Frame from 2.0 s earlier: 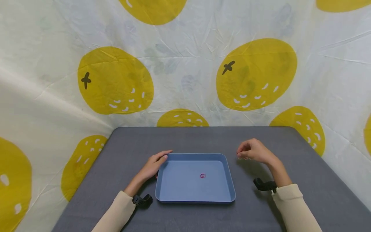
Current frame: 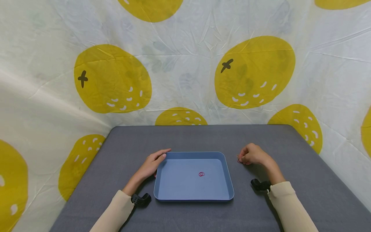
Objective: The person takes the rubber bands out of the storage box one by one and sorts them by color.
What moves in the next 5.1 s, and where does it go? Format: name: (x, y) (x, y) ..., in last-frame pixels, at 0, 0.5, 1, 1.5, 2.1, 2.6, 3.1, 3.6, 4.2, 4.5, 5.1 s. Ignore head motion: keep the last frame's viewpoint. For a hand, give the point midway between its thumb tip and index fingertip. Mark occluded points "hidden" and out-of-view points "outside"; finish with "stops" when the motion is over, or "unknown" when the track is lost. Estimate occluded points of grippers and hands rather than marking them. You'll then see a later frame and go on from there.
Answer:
right hand: (245, 162) (246, 159) (243, 154) (235, 153) (221, 153) (208, 159) (204, 170) stops

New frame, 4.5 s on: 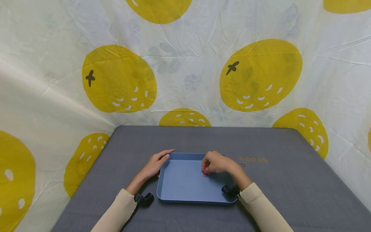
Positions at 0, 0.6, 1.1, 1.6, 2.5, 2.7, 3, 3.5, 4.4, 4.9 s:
red rubber band: (205, 175) (204, 174) (204, 174) (203, 173) (202, 171) (203, 171) (204, 172) (203, 169) (211, 156) (230, 152)
right hand: (209, 173) (208, 173) (207, 174) (209, 172) (208, 170) (209, 171) (209, 171) (208, 168) (215, 155) (235, 151)

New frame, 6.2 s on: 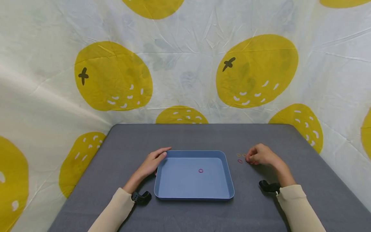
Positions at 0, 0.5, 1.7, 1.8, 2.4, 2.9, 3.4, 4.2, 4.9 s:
right hand: (252, 162) (251, 161) (252, 155) (251, 154) (238, 150) (225, 148) (209, 152) (205, 169) (206, 169)

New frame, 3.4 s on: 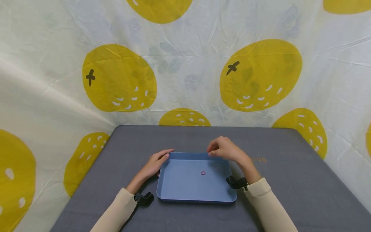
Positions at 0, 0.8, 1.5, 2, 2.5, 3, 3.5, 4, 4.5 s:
red rubber band: (203, 173) (203, 173) (204, 172) (204, 170) (204, 169) (204, 167) (204, 165) (212, 163) (225, 160)
right hand: (212, 154) (208, 171) (208, 171) (208, 168) (208, 168) (208, 166) (209, 165) (217, 163) (229, 160)

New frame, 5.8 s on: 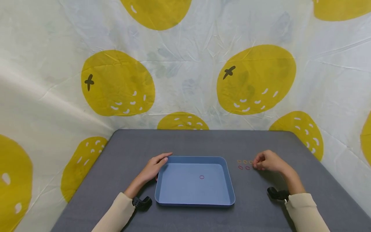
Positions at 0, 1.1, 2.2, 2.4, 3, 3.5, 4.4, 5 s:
right hand: (259, 168) (259, 168) (260, 166) (260, 165) (252, 161) (233, 158) (209, 164) (207, 170)

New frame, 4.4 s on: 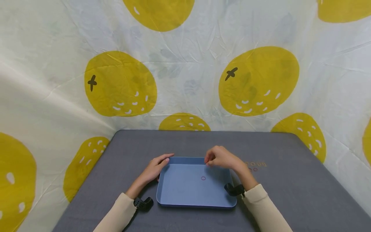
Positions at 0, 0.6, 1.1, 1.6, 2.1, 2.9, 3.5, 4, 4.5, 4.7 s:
red rubber band: (203, 178) (203, 178) (203, 178) (205, 179) (206, 176) (208, 170) (218, 164) (238, 161) (252, 163) (257, 165)
right hand: (210, 165) (208, 171) (208, 177) (208, 178) (210, 173) (213, 168) (222, 165) (242, 162) (258, 164) (264, 165)

